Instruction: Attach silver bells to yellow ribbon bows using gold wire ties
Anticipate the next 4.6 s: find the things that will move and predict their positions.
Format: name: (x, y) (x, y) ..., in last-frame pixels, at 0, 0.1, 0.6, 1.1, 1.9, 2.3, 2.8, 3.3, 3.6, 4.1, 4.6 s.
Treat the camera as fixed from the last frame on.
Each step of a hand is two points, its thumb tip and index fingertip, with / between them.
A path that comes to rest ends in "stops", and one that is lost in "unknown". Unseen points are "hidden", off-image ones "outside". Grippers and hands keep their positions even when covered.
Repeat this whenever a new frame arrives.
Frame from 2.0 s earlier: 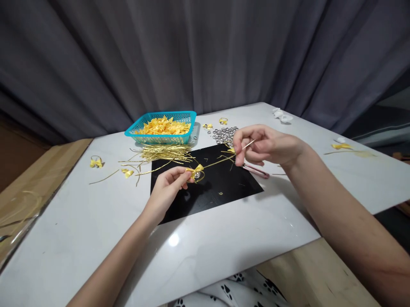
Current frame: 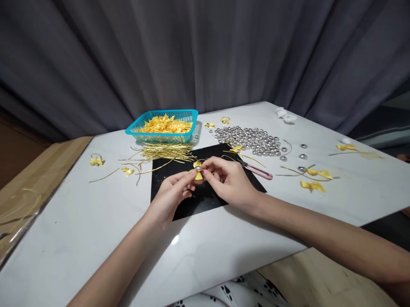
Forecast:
right hand: (202, 171)/(200, 174) (204, 170)/(202, 172) (203, 174)/(204, 178) (206, 175)/(205, 179) (208, 174)/(210, 182) stops

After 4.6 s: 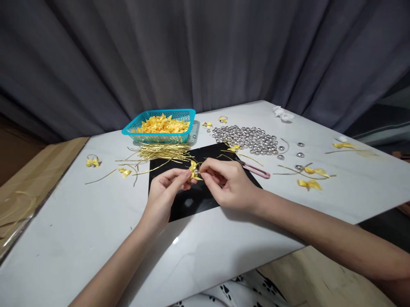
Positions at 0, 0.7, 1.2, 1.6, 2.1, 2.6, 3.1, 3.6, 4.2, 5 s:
yellow ribbon bow with silver bell and gold tie: (194, 171) (193, 170) (192, 173) (192, 172) (193, 172) (198, 174) (198, 175) (197, 175) (199, 178) (190, 172)
left hand: (194, 171)/(194, 175) (193, 171)/(193, 176) (193, 172)/(195, 178) (193, 174)/(194, 179) (195, 174)/(196, 179) (197, 176)/(198, 180) (199, 177)/(200, 180) (198, 177)/(198, 182) (200, 180)/(200, 184) (192, 174)/(192, 178)
right hand: (205, 175)/(205, 183) (203, 176)/(203, 182) (204, 178)/(199, 183) (203, 177)/(197, 180) (204, 178)/(196, 183) (204, 180)/(200, 181) (205, 182)/(201, 179) (203, 182)/(197, 177) (202, 187)/(197, 181) (203, 180)/(196, 184)

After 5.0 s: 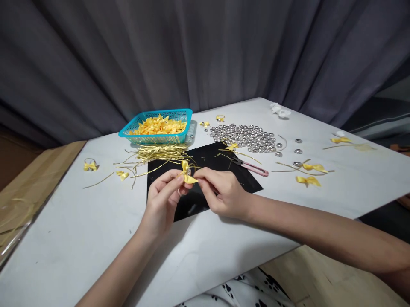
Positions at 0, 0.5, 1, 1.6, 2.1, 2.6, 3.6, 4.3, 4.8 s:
yellow ribbon bow with silver bell and gold tie: (187, 173) (192, 175) (188, 172) (194, 177) (199, 184) (199, 185) (201, 188) (201, 186) (196, 184)
left hand: (189, 175)/(189, 179) (194, 179)/(194, 181) (192, 178)/(192, 183) (195, 178)/(194, 182) (198, 180)/(196, 185) (201, 183)/(196, 189) (203, 188)/(197, 192) (203, 186)/(199, 192) (195, 180)/(195, 191)
right hand: (200, 181)/(194, 185) (201, 181)/(192, 183) (199, 177)/(192, 180) (201, 172)/(194, 169) (195, 173)/(196, 178) (196, 173)/(197, 178) (206, 151)/(210, 152) (211, 150)/(214, 151) (188, 182)/(208, 182)

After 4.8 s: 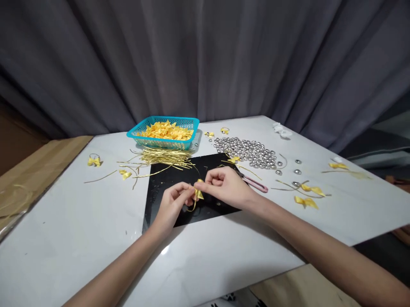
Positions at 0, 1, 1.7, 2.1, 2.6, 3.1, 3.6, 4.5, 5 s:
yellow ribbon bow with silver bell and gold tie: (198, 191) (195, 187) (196, 188) (196, 190) (194, 183) (194, 188) (195, 188) (200, 184) (198, 188)
left hand: (198, 187)/(196, 198) (194, 186)/(190, 194) (195, 187)/(191, 195) (195, 188)/(191, 196) (197, 189)/(196, 191) (196, 187)/(191, 180) (192, 181)/(190, 187) (200, 190)/(198, 187) (197, 187)/(194, 185)
right hand: (191, 188)/(210, 191) (197, 192)/(208, 198) (204, 190)/(204, 194) (207, 186)/(207, 189) (191, 184)/(195, 186) (192, 187)/(194, 187) (195, 184)/(196, 182) (201, 180)/(201, 178) (203, 176)/(201, 178)

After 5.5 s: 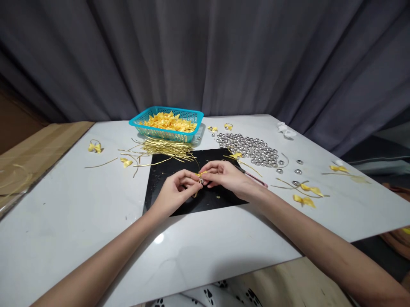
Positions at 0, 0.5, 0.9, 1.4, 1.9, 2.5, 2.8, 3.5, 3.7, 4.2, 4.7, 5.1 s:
yellow ribbon bow with silver bell and gold tie: (201, 178) (197, 175) (195, 173) (194, 173) (194, 177) (194, 178) (196, 177) (189, 171) (193, 173) (195, 177) (198, 176) (200, 174)
left hand: (204, 184)/(199, 181) (201, 178)/(194, 178) (198, 175)/(190, 178) (197, 173)/(191, 177) (192, 174)/(187, 178) (196, 176)/(193, 183) (196, 173)/(195, 180) (188, 167)/(188, 172) (189, 169)/(189, 173) (191, 171)/(191, 178) (193, 169)/(190, 178) (197, 172)/(197, 176)
right hand: (200, 176)/(200, 175) (198, 173)/(199, 171) (191, 178)/(201, 177) (202, 169)/(205, 171) (197, 174)/(201, 177) (196, 176)/(200, 177) (199, 172)/(204, 175) (198, 182)/(200, 183) (198, 174)/(200, 175) (198, 168)/(198, 191) (187, 195)/(183, 177) (204, 173)/(202, 176)

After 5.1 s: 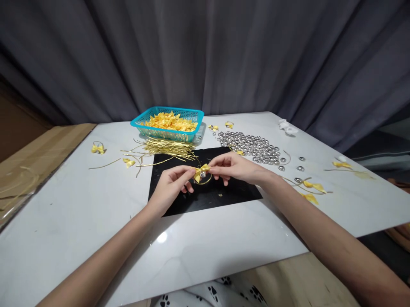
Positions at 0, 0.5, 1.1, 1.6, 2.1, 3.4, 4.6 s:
yellow ribbon bow with silver bell and gold tie: (202, 172) (206, 181) stops
left hand: (199, 170)/(199, 174) (204, 181)/(204, 175) (201, 178)/(202, 182) (203, 181)/(201, 186) (203, 181)/(200, 186) (203, 178)/(202, 181) (206, 180)/(203, 184)
right hand: (206, 171)/(204, 175) (209, 160)/(204, 159) (216, 164)/(217, 166) (211, 160)/(216, 162) (220, 154)/(220, 153) (209, 176)/(214, 179) (207, 179)/(211, 182)

